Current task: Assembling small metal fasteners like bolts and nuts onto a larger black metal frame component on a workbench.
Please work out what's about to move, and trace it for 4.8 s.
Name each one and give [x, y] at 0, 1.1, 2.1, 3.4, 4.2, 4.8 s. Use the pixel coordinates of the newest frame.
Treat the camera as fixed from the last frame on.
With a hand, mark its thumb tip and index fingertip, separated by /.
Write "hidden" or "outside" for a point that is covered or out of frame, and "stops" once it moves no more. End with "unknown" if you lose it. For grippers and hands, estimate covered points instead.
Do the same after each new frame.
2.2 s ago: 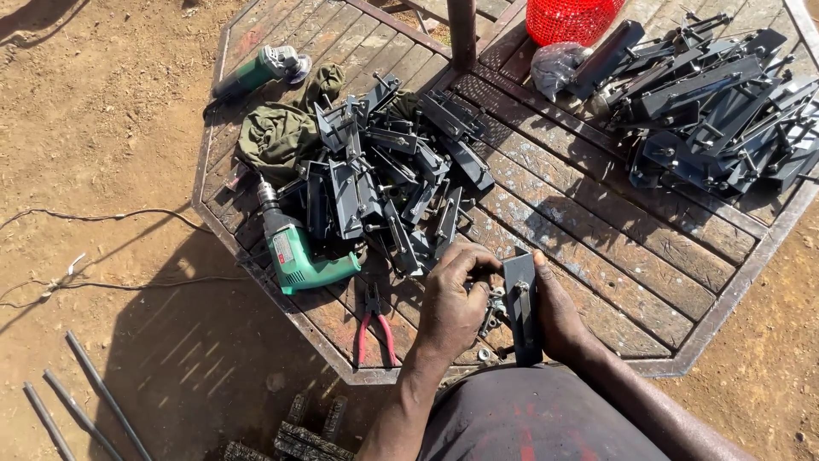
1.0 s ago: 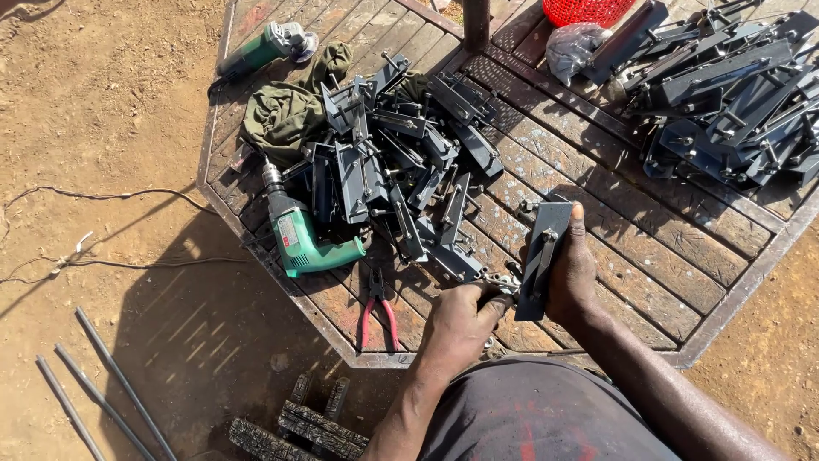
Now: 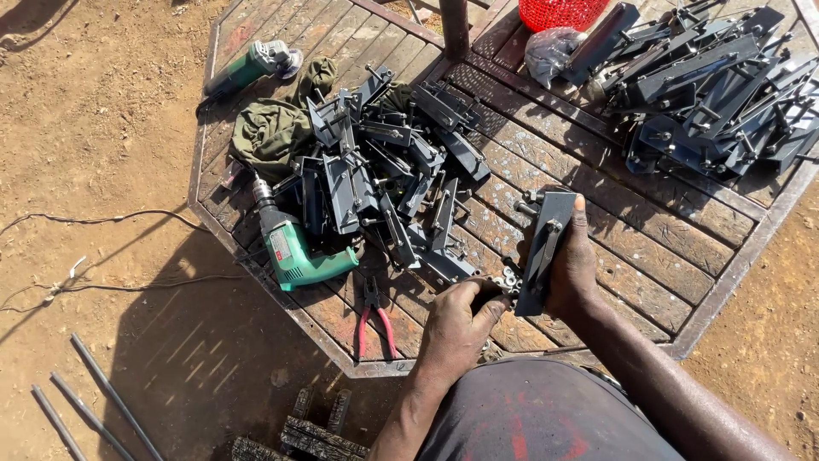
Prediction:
black metal bracket with bolts: [544, 254] [541, 257] [547, 268] [533, 279] [522, 288] [521, 293]
left hand: [504, 300]/[497, 296] [476, 299]/[497, 289] [490, 280]/[494, 276] [470, 270]/[493, 296] [479, 259]/[484, 251] [475, 264]/[478, 250]
right hand: [582, 199]/[543, 238] [573, 199]/[536, 234] [579, 202]/[544, 248] [522, 253]/[514, 252] [501, 268]/[501, 265] [497, 269]/[497, 267]

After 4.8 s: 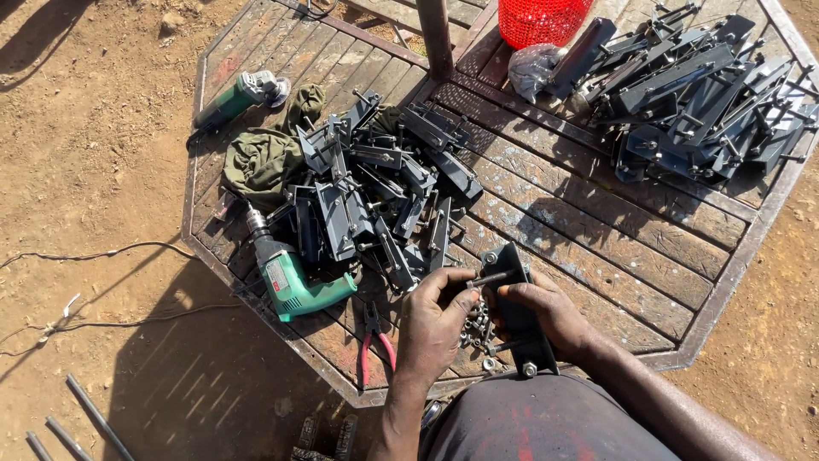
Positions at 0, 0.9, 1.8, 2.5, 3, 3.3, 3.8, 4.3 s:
black metal bracket with bolts: [522, 310] [522, 308] [521, 306] [666, 238] [666, 194] stops
black metal bracket with bolts: [456, 173] [456, 173] [456, 173] [456, 173] [456, 173] [455, 171] [483, 181] [477, 202]
black angle bracket with bolts: [434, 127] [434, 127] [434, 127] [434, 127] [434, 127] [434, 127] [463, 144] [471, 147]
left hand: [474, 289]/[475, 275] [480, 279]/[476, 273] [485, 271]/[483, 266] [442, 301]/[443, 294] [449, 323]/[451, 317] [414, 368]/[416, 359] [393, 338]/[395, 331] [405, 328]/[407, 319]
right hand: [496, 291]/[495, 289] [499, 289]/[497, 288] [509, 285]/[506, 284] [672, 226]/[674, 227] [471, 180]/[491, 170] [459, 168]/[458, 155] [486, 185]/[479, 184] [487, 193]/[477, 195]

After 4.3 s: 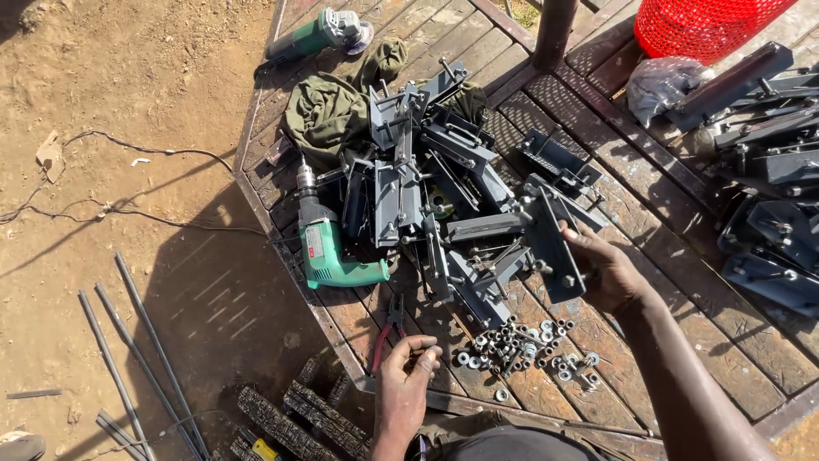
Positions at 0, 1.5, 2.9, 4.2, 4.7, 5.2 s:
black metal bracket with bolts: [553, 246] [520, 391] [525, 387] [549, 371] [554, 371] [559, 370]
left hand: [433, 352]/[437, 341] [464, 354]/[471, 357] [486, 361]/[480, 331] [490, 366]/[477, 360] [487, 398]/[514, 404] [505, 384]/[518, 384]
right hand: [566, 236]/[552, 230] [504, 352]/[509, 356] [507, 345]/[517, 349] [538, 333]/[539, 334] [545, 332]/[542, 333] [550, 332]/[550, 333]

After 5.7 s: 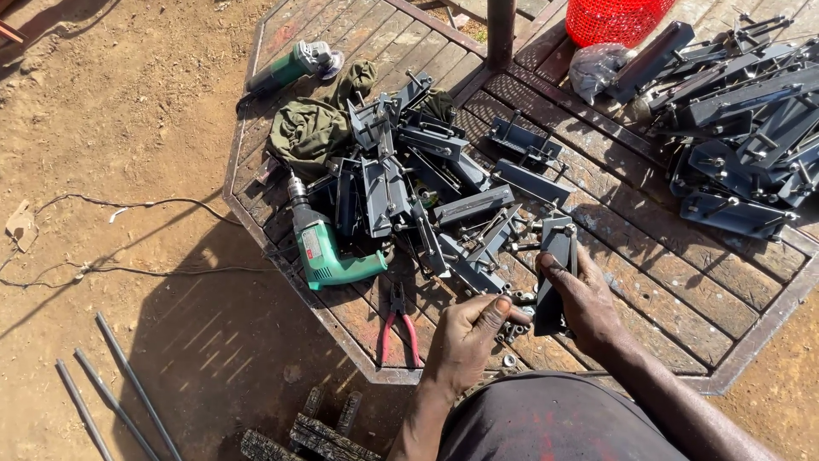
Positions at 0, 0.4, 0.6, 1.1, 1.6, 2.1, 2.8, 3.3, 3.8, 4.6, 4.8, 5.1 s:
black metal bracket with bolts: [554, 275] [553, 276] [552, 275] [534, 296] [525, 309] stops
left hand: [506, 302]/[526, 322] [514, 300]/[514, 317] [514, 304]/[502, 298] [471, 267]/[480, 270] [500, 261]/[499, 276] [500, 263]/[498, 263] [501, 261]/[498, 270] [495, 279]/[489, 273] [484, 275]/[496, 267] [501, 275]/[496, 256] [476, 276]/[488, 261] [481, 277]/[488, 262]
right hand: [544, 256]/[542, 251] [542, 255]/[540, 263] [542, 256]/[540, 261] [559, 259]/[514, 279] [511, 298]/[501, 279] [506, 300]/[500, 287] [502, 299]/[499, 288] [500, 302]/[497, 290] [497, 305]/[497, 291] [497, 297]/[500, 286] [499, 301]/[506, 293] [498, 302]/[507, 295]

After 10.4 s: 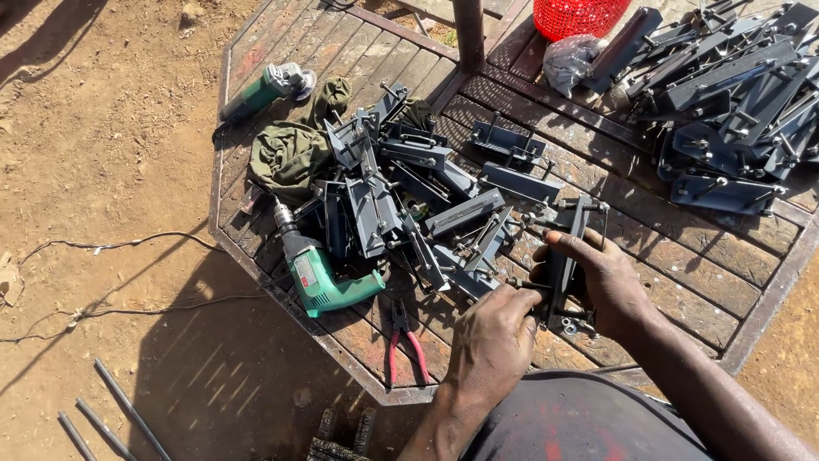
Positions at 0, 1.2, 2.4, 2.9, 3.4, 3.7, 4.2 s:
left hand: [530, 319]/[540, 295] [511, 316]/[539, 303] [508, 322]/[520, 314] [508, 315]/[528, 301] [527, 314]/[535, 294] [520, 319]/[540, 288] [510, 308]/[538, 293]
right hand: [549, 234]/[551, 243] [551, 234]/[549, 243] [532, 244]/[534, 245] [537, 242]/[543, 248] [553, 242]/[557, 247] [556, 241]/[557, 245] [552, 233]/[555, 236]

